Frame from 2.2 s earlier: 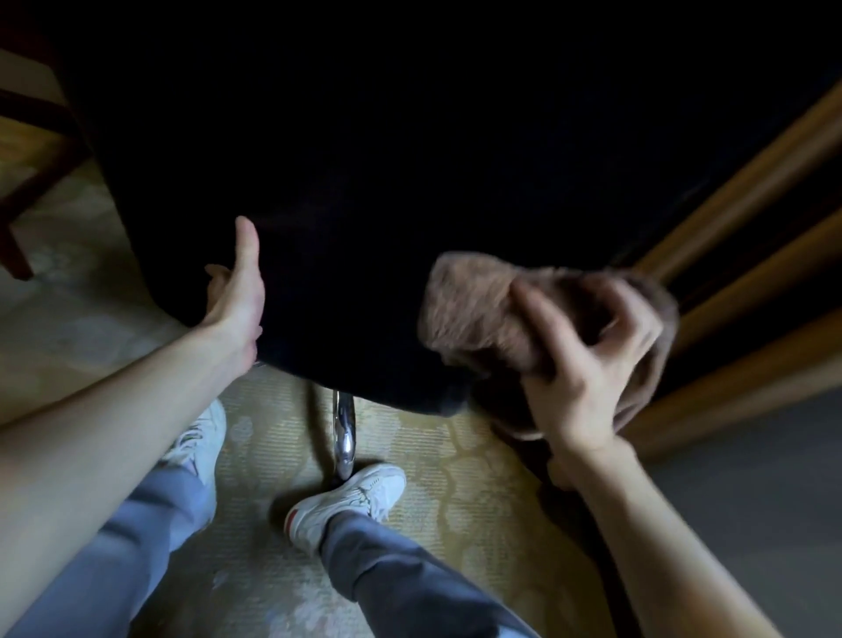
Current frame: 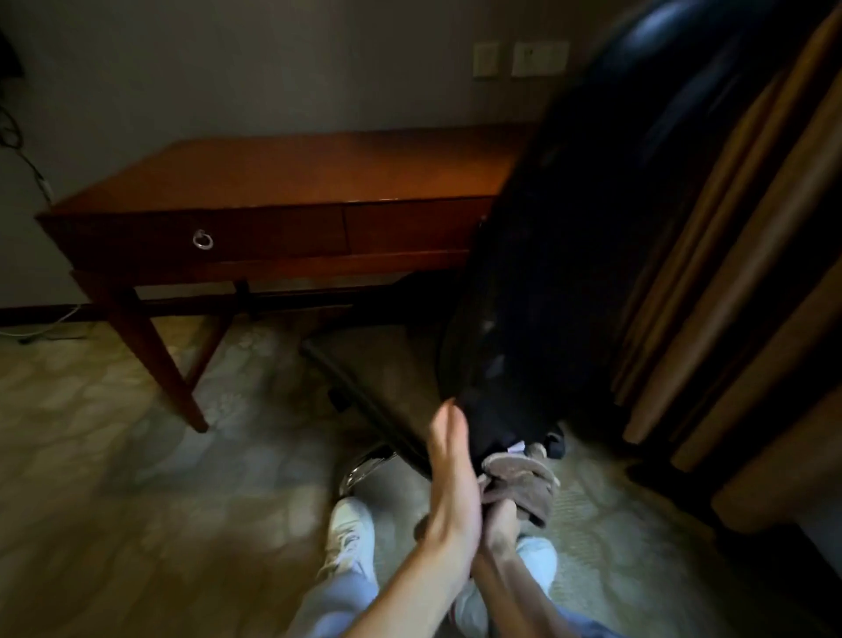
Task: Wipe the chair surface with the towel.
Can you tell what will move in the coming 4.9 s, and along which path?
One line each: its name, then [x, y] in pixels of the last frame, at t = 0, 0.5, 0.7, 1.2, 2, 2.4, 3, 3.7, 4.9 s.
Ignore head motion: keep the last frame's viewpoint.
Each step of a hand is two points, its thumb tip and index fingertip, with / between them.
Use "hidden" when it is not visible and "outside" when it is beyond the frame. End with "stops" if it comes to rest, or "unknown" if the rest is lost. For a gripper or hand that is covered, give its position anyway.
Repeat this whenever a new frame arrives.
brown towel: hidden hidden hidden [559, 383] [758, 483] [788, 292] outside outside outside
black office chair: [507, 316] [542, 329] [529, 334] [529, 334] [529, 334] [529, 334] [536, 328] [526, 337] [459, 450]
left hand: [453, 406]/[451, 389] [496, 407]/[521, 426] [467, 415]/[485, 426] [375, 432]/[410, 448] [448, 368]/[492, 399] [571, 97]/[592, 130] outside outside/[416, 76] [610, 148]/[393, 131]

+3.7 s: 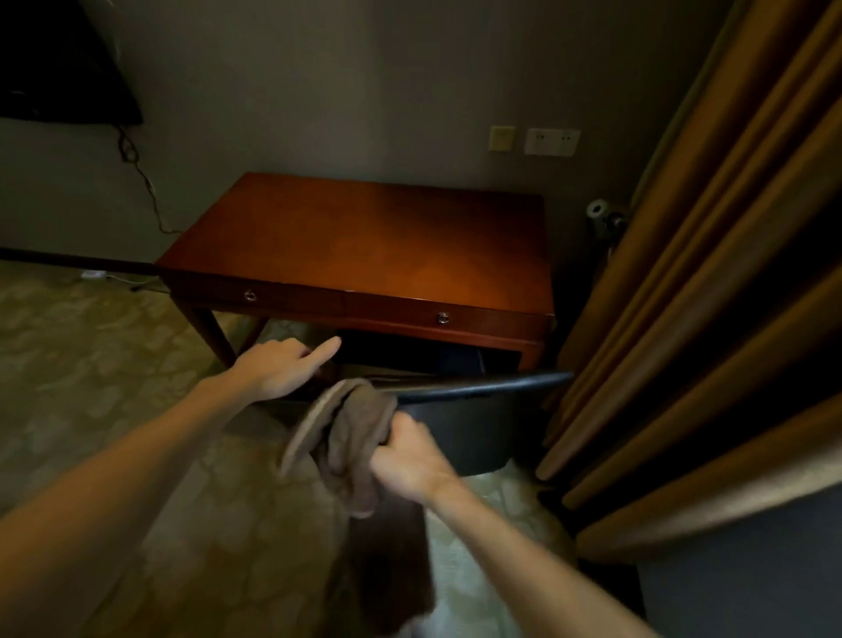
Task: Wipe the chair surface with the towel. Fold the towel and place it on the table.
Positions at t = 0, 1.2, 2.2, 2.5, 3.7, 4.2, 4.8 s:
brown towel: [358, 460] [522, 424] [357, 333] [349, 301] [203, 165] outside outside
black office chair: [441, 414] [374, 477] [278, 368] [269, 340] [122, 154] stops
left hand: [339, 340]/[311, 388] [297, 516]/[249, 507] [173, 323]/[157, 305] [176, 285]/[165, 268] [149, 123]/[191, 165] outside/[2, 119] outside
right hand: [347, 439]/[357, 435] [530, 377]/[526, 387] [370, 298]/[380, 306] [356, 272]/[374, 281] [177, 149]/[206, 142] outside/[17, 111] outside

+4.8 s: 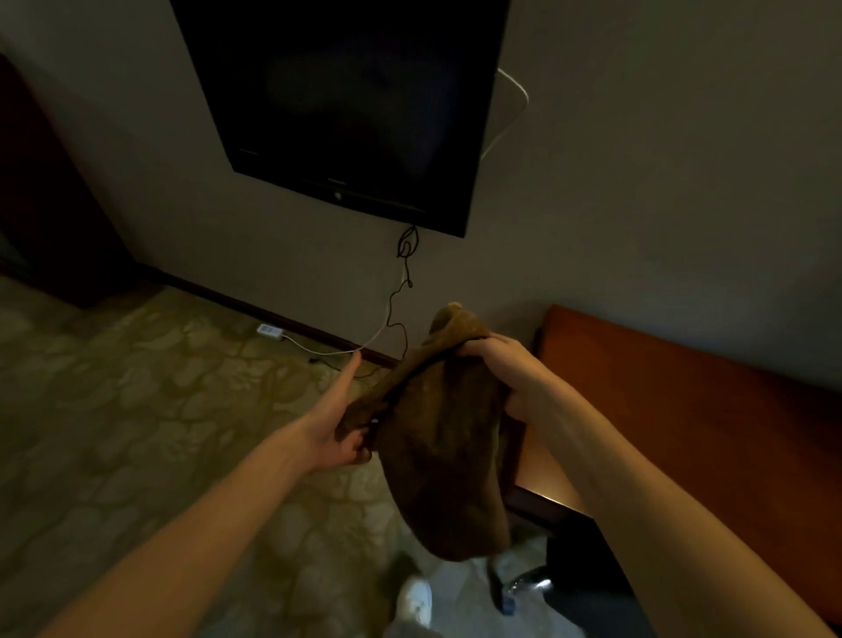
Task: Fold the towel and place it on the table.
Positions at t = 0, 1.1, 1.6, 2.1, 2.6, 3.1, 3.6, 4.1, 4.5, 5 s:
brown towel: [438, 424] [561, 262] [559, 305] [508, 318] [541, 293] [682, 277] [808, 294] [812, 339] [819, 341] [822, 347]
left hand: [362, 353]/[389, 414] [587, 188]/[591, 204] [558, 257]/[556, 257] [549, 264]/[545, 270] [576, 254]/[568, 261] [730, 199]/[719, 201] outside/[837, 219] outside outside [831, 285]/[841, 282]
right hand: [454, 348]/[451, 340] [593, 324]/[594, 323] [626, 347]/[618, 360] [558, 370]/[545, 371] [637, 301]/[630, 315] [792, 326]/[812, 326] outside outside outside outside

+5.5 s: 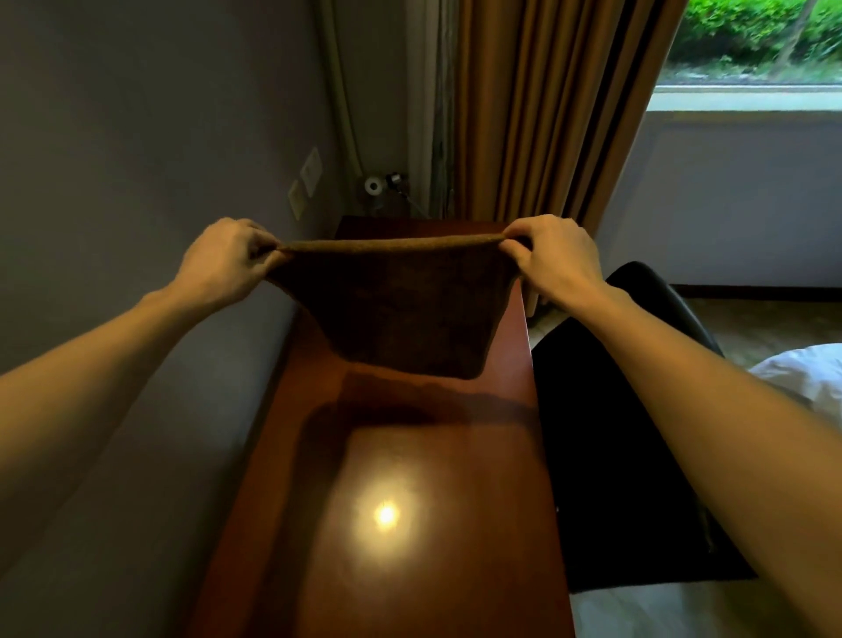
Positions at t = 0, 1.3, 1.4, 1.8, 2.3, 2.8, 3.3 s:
brown towel: [405, 303] [407, 573] [409, 571] [412, 573] [346, 613] [261, 612] [249, 596]
left hand: [282, 252]/[278, 253] [321, 503]/[313, 489] [319, 507]/[304, 503] [334, 572]/[316, 580] [258, 628]/[246, 633] outside outside
right hand: [500, 236]/[498, 233] [507, 511]/[511, 482] [513, 506]/[517, 487] [487, 558]/[503, 555] [424, 593]/[431, 586] [328, 511]/[323, 498] [273, 469]/[270, 457]

